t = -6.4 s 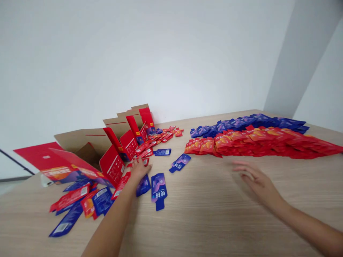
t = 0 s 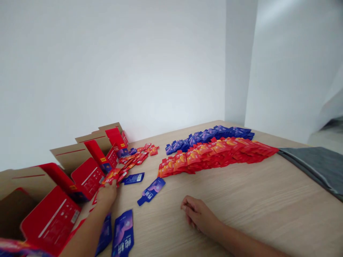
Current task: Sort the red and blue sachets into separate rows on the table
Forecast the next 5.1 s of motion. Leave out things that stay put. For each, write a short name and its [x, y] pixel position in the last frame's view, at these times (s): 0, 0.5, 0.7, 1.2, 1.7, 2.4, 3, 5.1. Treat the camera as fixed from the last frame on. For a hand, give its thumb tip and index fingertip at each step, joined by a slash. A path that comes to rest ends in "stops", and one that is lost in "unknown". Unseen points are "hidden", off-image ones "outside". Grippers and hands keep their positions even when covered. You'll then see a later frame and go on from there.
bunch of red sachets: [111, 177] [129, 185] [180, 222] [177, 228] outside [180, 211] [182, 225] [170, 162]
red sachet: hidden hidden [185, 213] [199, 242] outside stops
blue sachet: [152, 191] [152, 191] [152, 191] [152, 191] [152, 191] [131, 201] [132, 204] [132, 204]
blue sachet: [123, 233] [123, 233] [123, 233] [123, 233] [123, 233] [116, 236] [122, 242] [122, 242]
left hand: [114, 187]/[114, 182] [128, 182]/[128, 177] [177, 208]/[176, 202] [181, 214]/[185, 211] [186, 239]/[186, 234] [153, 202]/[145, 204] [182, 220]/[183, 207] [168, 157]/[167, 158]
right hand: [183, 208]/[183, 212] [186, 200]/[184, 193] [191, 193]/[186, 192] [188, 208]/[189, 215] [186, 216]/[184, 216] [193, 191]/[196, 193] [188, 204]/[190, 203] [188, 195]/[189, 205]

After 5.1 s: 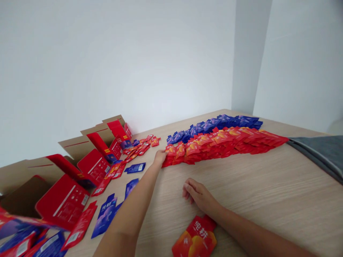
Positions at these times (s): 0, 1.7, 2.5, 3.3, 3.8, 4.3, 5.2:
red sachet: [195, 240] [174, 183] [168, 152] [168, 153] [162, 159] hidden hidden
red sachet: hidden [111, 176] [111, 176] [111, 176] [111, 176] [112, 168] [183, 188]
right hand: [184, 185]/[185, 194] [181, 192]/[183, 198] [187, 179]/[188, 189] [184, 183]/[185, 192] [184, 184]/[186, 195] [183, 184]/[186, 194] [187, 183]/[185, 184]

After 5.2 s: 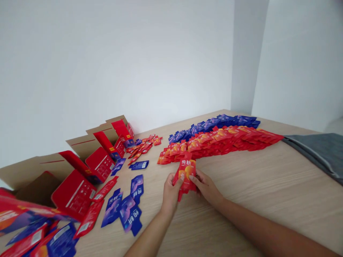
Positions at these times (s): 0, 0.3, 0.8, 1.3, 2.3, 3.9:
red sachet: [187, 173] [186, 172] [192, 147] [193, 146] [194, 145] hidden
red sachet: [181, 185] [178, 180] [181, 182] [189, 182] [184, 182] hidden
left hand: [184, 177]/[181, 179] [185, 184]/[183, 177] [183, 180]/[182, 179] [187, 187]/[186, 180] [182, 181]/[183, 181] [107, 192]/[109, 191]
right hand: [189, 175]/[188, 177] [190, 174]/[188, 176] [196, 152]/[200, 159] unknown

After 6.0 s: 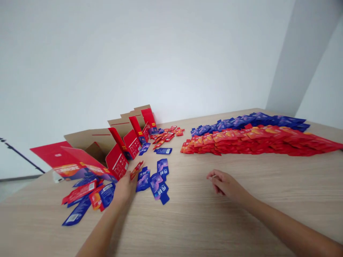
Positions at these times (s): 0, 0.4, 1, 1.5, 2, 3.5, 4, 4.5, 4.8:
red sachet: [136, 171] [203, 162] [247, 129] hidden hidden hidden hidden hidden hidden
red sachet: hidden hidden hidden hidden hidden [158, 139] [157, 138] [174, 143] [206, 152]
left hand: [137, 173]/[135, 171] [199, 169]/[195, 170] [208, 174]/[208, 185] [164, 149]/[164, 151] [153, 146]/[154, 147] [154, 170]/[155, 163] [155, 143]/[154, 141] unknown
right hand: [210, 178]/[209, 180] [204, 169]/[201, 176] [246, 128]/[253, 135] [240, 138]/[243, 144] [215, 176]/[215, 183] [242, 148]/[240, 145] [196, 174]/[194, 178] [195, 173]/[194, 176] [206, 160]/[196, 158]

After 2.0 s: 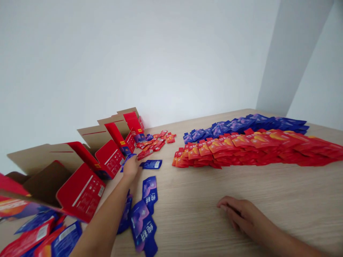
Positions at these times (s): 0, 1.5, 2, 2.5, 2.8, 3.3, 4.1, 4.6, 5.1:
red sachet: hidden [143, 153] [143, 150] [163, 161] [212, 188] [295, 139] hidden hidden hidden
red sachet: hidden hidden hidden hidden [151, 147] [151, 147] [151, 147] [153, 145] [156, 152]
left hand: [138, 160]/[140, 161] [138, 197]/[139, 186] [142, 155]/[141, 152] unknown
right hand: [220, 208]/[221, 217] [254, 167]/[250, 161] [194, 205]/[192, 208] [193, 201]/[192, 204] [210, 193]/[194, 184] [306, 136]/[312, 149] [216, 184]/[211, 186] [182, 204]/[179, 209] [184, 195]/[180, 194]

